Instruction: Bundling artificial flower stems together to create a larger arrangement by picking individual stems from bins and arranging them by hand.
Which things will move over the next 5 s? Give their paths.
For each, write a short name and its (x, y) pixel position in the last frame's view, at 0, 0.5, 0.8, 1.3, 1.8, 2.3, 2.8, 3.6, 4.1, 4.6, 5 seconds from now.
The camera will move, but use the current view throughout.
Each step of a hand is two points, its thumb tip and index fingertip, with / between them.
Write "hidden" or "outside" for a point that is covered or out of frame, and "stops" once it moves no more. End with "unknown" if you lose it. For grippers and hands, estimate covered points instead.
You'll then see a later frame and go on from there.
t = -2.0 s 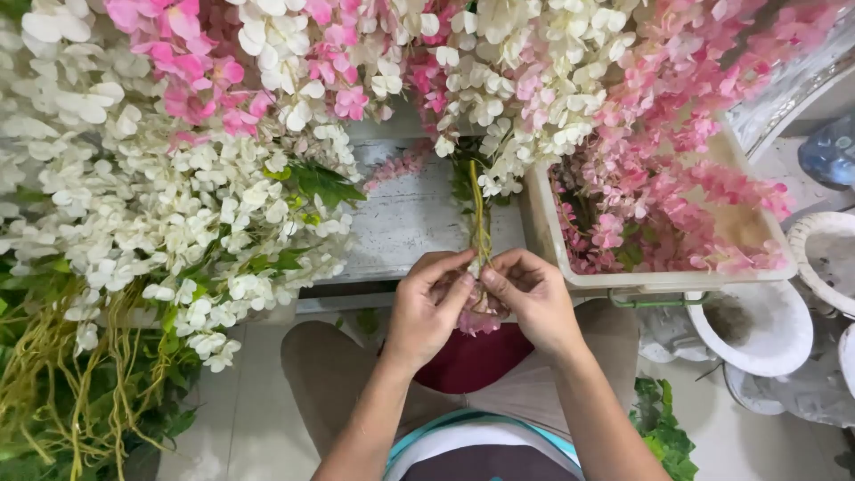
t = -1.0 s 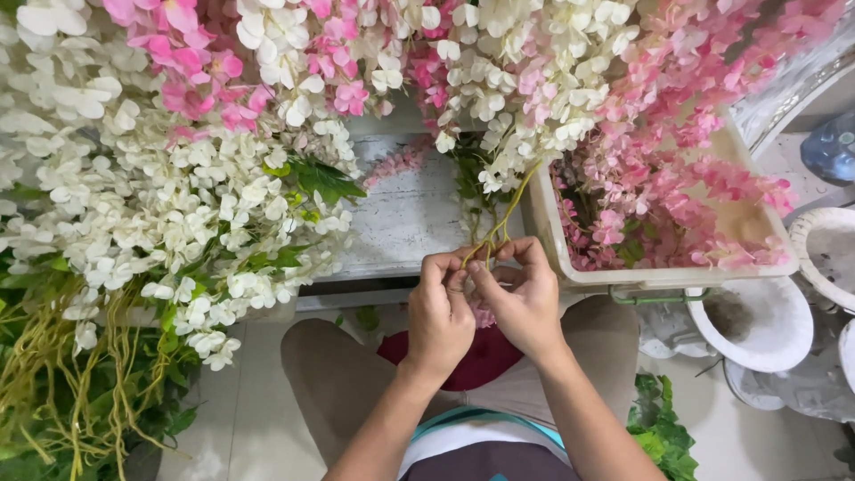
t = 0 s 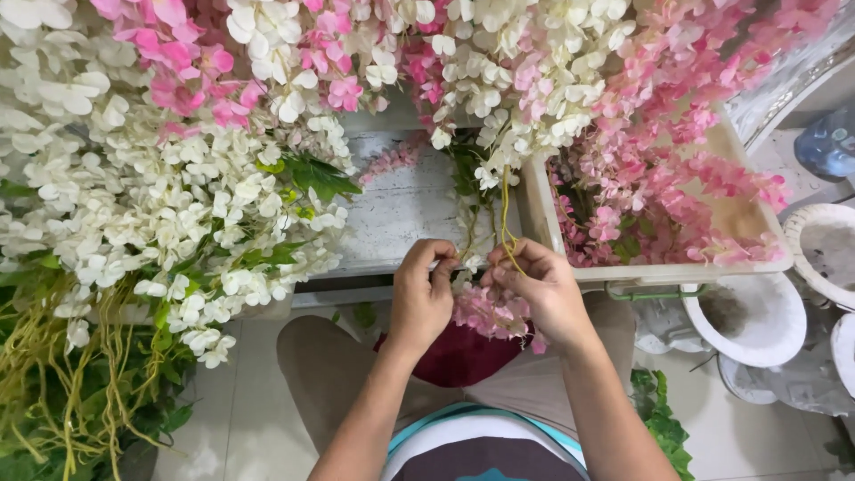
pink artificial flower stem: (494, 291) (496, 289) (499, 290) (480, 289) (485, 295) (489, 295) (469, 266) (473, 263) (487, 270) (479, 277) (478, 278)
left hand: (450, 257)/(455, 260) (472, 275)/(482, 267) (484, 292)/(488, 269) (436, 258)/(449, 252) (460, 260)/(472, 265) (468, 270)/(476, 269) (447, 262)/(456, 262) (449, 243)/(464, 240) (472, 263)/(452, 214) (476, 296)/(467, 234) (468, 280)/(490, 259)
right hand: (494, 271)/(492, 258) (495, 258)/(501, 240) (488, 262)/(498, 251) (500, 254)/(508, 272) (505, 257)/(478, 243) (497, 255)/(492, 231) (468, 272)/(474, 241) (506, 253)/(501, 240) (494, 266)/(493, 248) (479, 283)/(473, 266) (473, 283)/(487, 254)

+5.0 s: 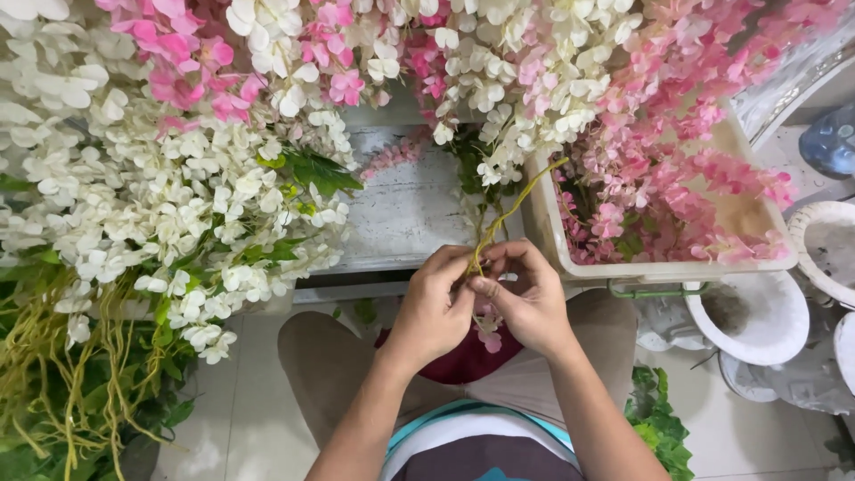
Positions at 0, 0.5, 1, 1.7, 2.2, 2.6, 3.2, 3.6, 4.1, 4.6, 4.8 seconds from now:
pink artificial flower stem: (481, 274) (483, 270) (491, 307) (466, 291) (467, 279) (481, 293) (480, 306) (479, 317) (485, 318) (497, 308) (491, 320)
left hand: (471, 277)/(493, 255) (466, 274)/(475, 270) (479, 273)/(491, 255) (458, 262)/(451, 261) (464, 245)/(450, 260) (466, 246)/(459, 268) (479, 254)/(467, 266) (470, 252)/(471, 265) (486, 280)/(483, 252) (480, 281)/(481, 259) (485, 278)/(482, 261)
right hand: (476, 279)/(490, 251) (473, 275)/(506, 277) (479, 271)/(498, 262) (516, 261)/(519, 261) (512, 282)/(485, 251) (504, 266)/(473, 274) (478, 278)/(484, 291) (488, 262)/(483, 297) (493, 254)/(493, 292) (503, 254)/(507, 280) (490, 255)/(496, 279)

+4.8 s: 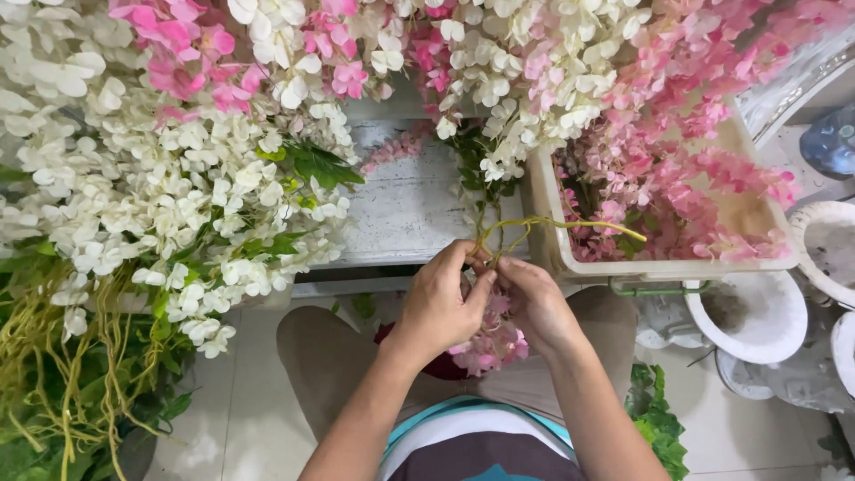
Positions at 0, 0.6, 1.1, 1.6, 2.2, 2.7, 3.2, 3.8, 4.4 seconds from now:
pink artificial flower stem: (494, 318) (499, 301) (500, 306) (493, 306) (469, 289) (460, 282) (460, 278) stops
left hand: (488, 275)/(486, 258) (448, 252)/(452, 251) (498, 252)/(490, 247) (483, 261)/(493, 227) (461, 203)/(472, 210) (428, 189)/(449, 199) (435, 214)/(457, 208) (475, 228)/(482, 202) (453, 216)/(460, 215)
right hand: (494, 252)/(500, 276) (505, 259)/(509, 283) (518, 269)/(495, 254) (508, 255)/(507, 255) (465, 277)/(475, 252) (461, 295)/(462, 281) (452, 295)/(458, 278) (464, 280)/(459, 275) (465, 275)/(445, 282)

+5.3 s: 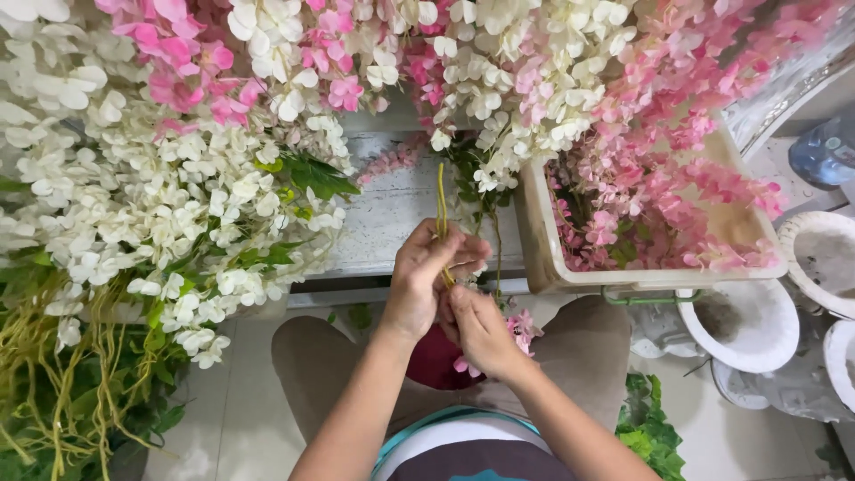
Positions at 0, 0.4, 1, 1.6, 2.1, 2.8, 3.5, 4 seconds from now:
pink artificial flower stem: (461, 291) (476, 301) (369, 284) (381, 260) (390, 227) (414, 170) (395, 163) (396, 149)
left hand: (456, 232)/(461, 236) (417, 238)/(447, 250) (485, 251)/(467, 280) (493, 360)/(492, 354) (467, 295)/(484, 306) (455, 229)/(456, 208) (412, 195)/(405, 190) (412, 203)/(402, 193)
right hand: (458, 286)/(448, 326) (441, 302)/(431, 325) (500, 273)/(497, 265) (481, 295)/(462, 322) (468, 263)/(451, 261) (444, 251)/(436, 235) (415, 227)/(417, 205) (457, 171)/(454, 153)

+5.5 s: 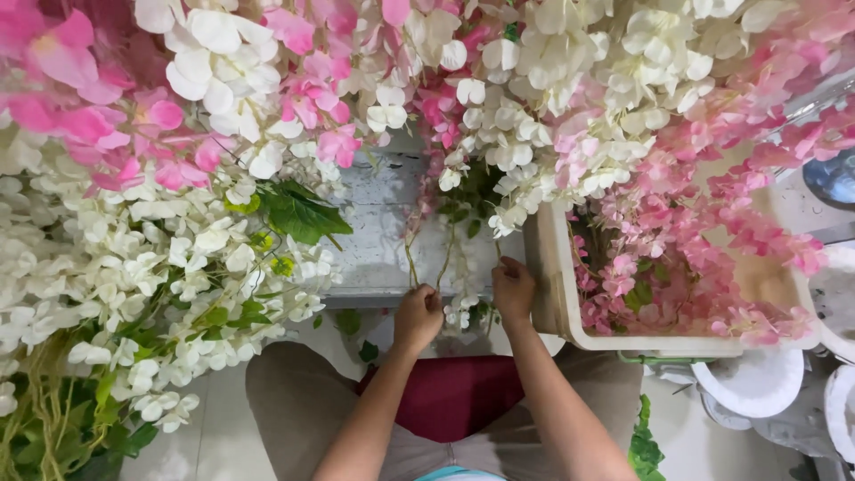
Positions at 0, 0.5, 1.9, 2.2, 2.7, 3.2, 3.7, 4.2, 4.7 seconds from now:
pink artificial flower stem: (422, 214) (406, 217) (413, 181) stops
sparse white flower stem with dark leaves: (470, 216) (451, 215) stops
white flower stem with bright green leaves: hidden hidden (152, 374) (173, 369) (213, 349) (222, 338) (242, 328) (326, 301) (409, 328)
left hand: (440, 296)/(439, 301) (431, 318)/(413, 287) (144, 407)/(125, 396) (160, 399)/(186, 387) (200, 400)/(211, 384) (207, 400)/(235, 385) (296, 407)/(312, 381) (290, 399)/(269, 363) (373, 343)/(347, 282)
right hand: (500, 268)/(505, 259) (448, 292)/(455, 271) (224, 303)/(225, 302) (222, 358)/(226, 347) (264, 414)/(279, 394) (300, 377)/(297, 358) (296, 385)/(328, 353) (395, 343)/(397, 356) (471, 387)/(476, 366)

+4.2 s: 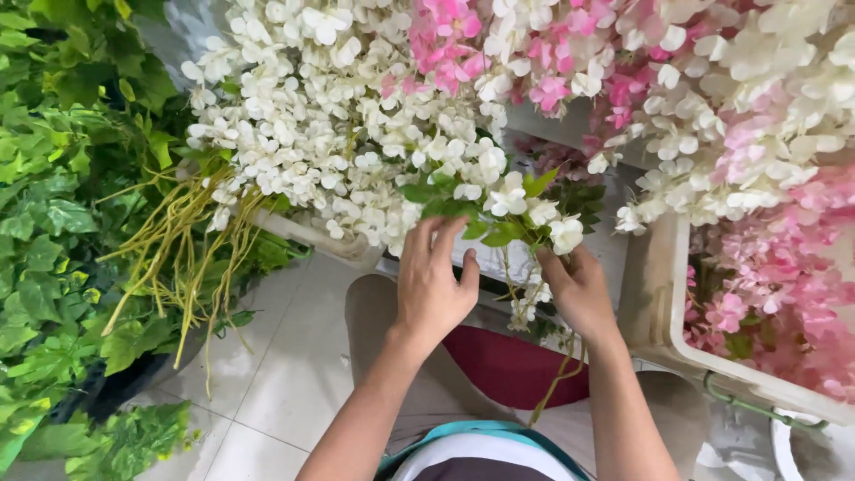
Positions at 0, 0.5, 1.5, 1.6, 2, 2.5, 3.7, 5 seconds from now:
white flower stem with bright green leaves: (501, 203) (567, 238) (539, 265) (543, 262) (568, 251) (502, 236) (465, 206) (464, 193)
left hand: (468, 252)/(468, 216) (519, 253)/(544, 176) (467, 245)/(473, 252) (476, 245)/(480, 251) (496, 230)/(503, 225) (464, 231)/(486, 209) (439, 191)/(473, 161) outside
right hand: (546, 251)/(541, 265) (610, 295)/(610, 289) (601, 328)/(614, 342) (617, 319)/(615, 287) (519, 291)/(526, 214) (497, 262)/(496, 205) (438, 216)/(459, 117) (480, 235)/(467, 193)

